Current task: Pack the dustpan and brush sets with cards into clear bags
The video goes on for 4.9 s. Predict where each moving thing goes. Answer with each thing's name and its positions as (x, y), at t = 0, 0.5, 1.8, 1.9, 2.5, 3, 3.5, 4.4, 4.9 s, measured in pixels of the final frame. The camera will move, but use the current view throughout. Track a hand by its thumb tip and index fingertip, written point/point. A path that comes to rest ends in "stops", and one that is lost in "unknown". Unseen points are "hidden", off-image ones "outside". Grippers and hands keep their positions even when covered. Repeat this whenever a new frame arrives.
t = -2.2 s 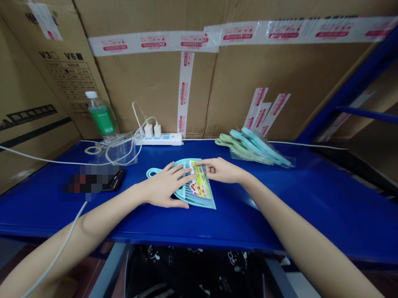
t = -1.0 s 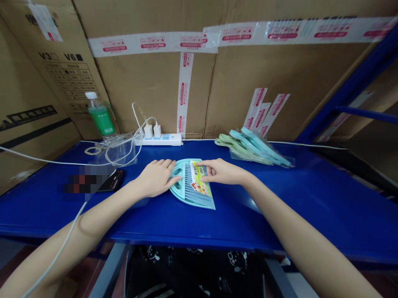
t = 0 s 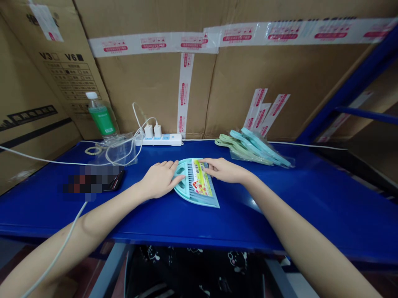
left hand: (184, 176)/(177, 163) (183, 176)/(178, 163) (164, 161)/(161, 161) (155, 157)/(154, 160) (140, 154)/(139, 153) (139, 166)/(142, 169) (142, 165)/(142, 166) (145, 171)/(149, 171) (146, 171)/(149, 171)
right hand: (203, 169)/(196, 162) (201, 174)/(196, 164) (206, 170)/(197, 164) (206, 169)/(197, 164) (205, 170)/(197, 165) (205, 171)/(196, 164) (205, 171)/(196, 165) (201, 166)/(196, 158) (198, 181)/(196, 168)

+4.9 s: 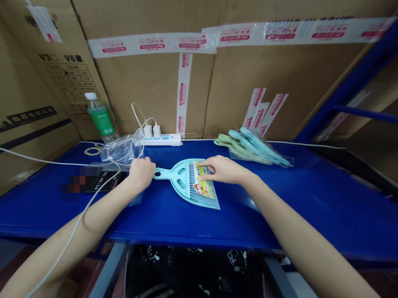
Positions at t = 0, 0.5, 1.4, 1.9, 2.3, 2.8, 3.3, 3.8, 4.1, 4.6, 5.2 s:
right hand: (197, 181)/(195, 167) (199, 179)/(196, 165) (197, 179)/(195, 165) (197, 181)/(195, 166) (197, 179)/(194, 165) (197, 188)/(195, 163) (197, 195)/(193, 164) stops

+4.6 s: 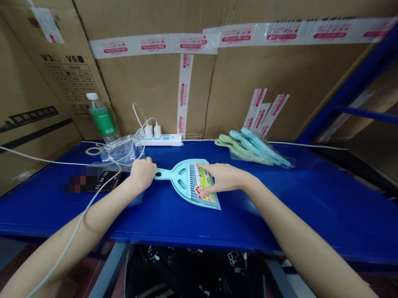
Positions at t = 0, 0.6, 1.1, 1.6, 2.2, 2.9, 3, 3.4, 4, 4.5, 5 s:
light blue dustpan and brush set: (190, 181) (190, 181) (190, 181) (190, 181) (190, 181) (190, 181) (190, 181) (190, 181) (191, 181) (196, 183) (206, 185)
colorful printed card: (206, 183) (205, 183) (205, 183) (205, 183) (205, 183) (207, 182) (207, 183) (207, 183) (207, 188) (212, 191) (223, 195)
clear plastic bag: (123, 156) (122, 156) (123, 156) (122, 156) (122, 156) (122, 155) (122, 155) (122, 156) (123, 156) (126, 153) (134, 153)
left hand: (147, 171)/(150, 172) (146, 170)/(149, 172) (146, 170)/(150, 172) (146, 171)/(149, 172) (146, 171)/(150, 172) (146, 171)/(149, 173) (146, 171)/(149, 173) (146, 171)/(150, 172) (147, 171)/(150, 173) (151, 172)/(153, 173) (160, 173)/(160, 175)
right hand: (199, 198)/(195, 164) (199, 197)/(195, 165) (197, 197)/(194, 164) (198, 196)/(195, 164) (197, 197)/(195, 163) (197, 191)/(196, 163) (197, 190)/(196, 163) (196, 185)/(194, 162) (188, 184)/(184, 175) (190, 185)/(189, 176) (196, 185)/(199, 177)

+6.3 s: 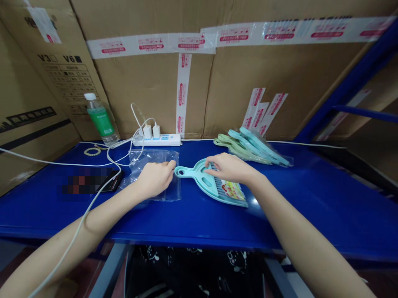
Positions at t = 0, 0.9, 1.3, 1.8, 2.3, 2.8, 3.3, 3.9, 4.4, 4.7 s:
light blue dustpan and brush set: (215, 180) (215, 179) (215, 180) (214, 181) (211, 181) (210, 182) (210, 180) (210, 180) (201, 178) (199, 174)
colorful printed card: (231, 186) (227, 182) (230, 192) (229, 194) (226, 195) (226, 196) (222, 183) (222, 181) (212, 180) (210, 176)
left hand: (171, 171)/(169, 172) (168, 172)/(166, 173) (168, 174)/(167, 173) (166, 176)/(166, 171) (166, 178)/(167, 171) (167, 173)/(170, 169) stops
right hand: (204, 171)/(205, 170) (211, 174)/(210, 162) (194, 186)/(195, 175) (194, 180)/(193, 172) (191, 185)/(190, 174) (190, 185)/(189, 174) (200, 173)/(202, 155) (217, 158)/(214, 163) (212, 157)/(213, 162) (215, 153)/(215, 158)

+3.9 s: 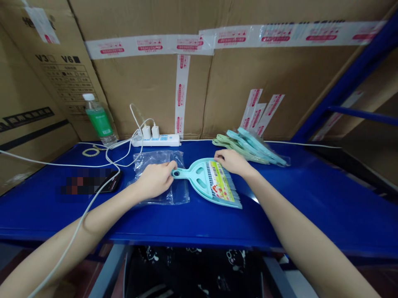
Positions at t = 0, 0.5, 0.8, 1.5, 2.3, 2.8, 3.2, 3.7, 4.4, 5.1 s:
light blue dustpan and brush set: (209, 180) (200, 178) (198, 174) (195, 175) (195, 175) (194, 177) (192, 179) (195, 176) (192, 178) (186, 184)
colorful printed card: (220, 181) (211, 180) (209, 176) (207, 178) (207, 178) (206, 179) (204, 181) (207, 178) (205, 181) (198, 187)
clear plastic bag: (160, 175) (157, 175) (157, 175) (150, 171) (149, 174) (154, 177) (156, 179) (162, 180) (175, 178) (174, 184)
left hand: (167, 174)/(173, 171) (167, 174)/(173, 169) (166, 174)/(172, 167) (185, 195)/(179, 194) (182, 204)/(179, 206) (188, 205)/(184, 209) (193, 213)/(189, 212) (143, 169)/(145, 166) (154, 166)/(158, 161) (153, 167)/(155, 168)
right hand: (215, 158)/(213, 163) (211, 157)/(211, 163) (213, 153)/(214, 158) (213, 155)/(214, 159) (213, 154)/(214, 158) (211, 155)/(212, 160) (208, 157)/(209, 162) (212, 156)/(213, 159) (208, 157)/(209, 161) (203, 162)/(202, 168)

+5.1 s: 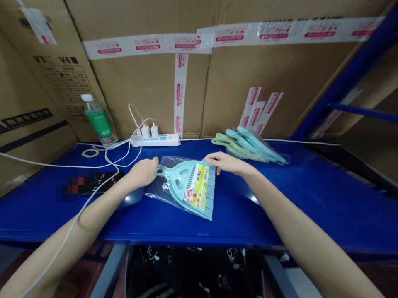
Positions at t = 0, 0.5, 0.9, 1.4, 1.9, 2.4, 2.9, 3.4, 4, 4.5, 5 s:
light blue dustpan and brush set: (186, 183) (182, 177) (184, 174) (177, 174) (177, 175) (178, 173) (178, 173) (187, 168) (192, 164) stops
colorful printed card: (198, 186) (193, 181) (194, 177) (189, 178) (189, 181) (191, 176) (191, 175) (191, 175) (192, 171) stops
clear plastic bag: (174, 184) (174, 180) (178, 178) (184, 181) (186, 183) (186, 182) (186, 182) (188, 177) (193, 170) (193, 169) (193, 167)
left hand: (153, 167)/(154, 168) (148, 169)/(152, 173) (148, 168)/(150, 175) (143, 162)/(146, 163) (165, 166)/(164, 167) (190, 217)/(189, 203) (187, 205)/(187, 207) (168, 194)/(172, 201) (163, 182)/(171, 179) (168, 183)/(170, 187) (176, 173)/(176, 177)
right hand: (202, 161)/(202, 168) (206, 152)/(198, 159) (207, 166)/(200, 160) (215, 171)/(206, 161) (204, 171)/(205, 169) (200, 168)/(208, 168) (203, 163)/(203, 164) (218, 177)/(210, 169) (204, 173)/(219, 174) (209, 181)/(218, 173) (211, 183)/(219, 176)

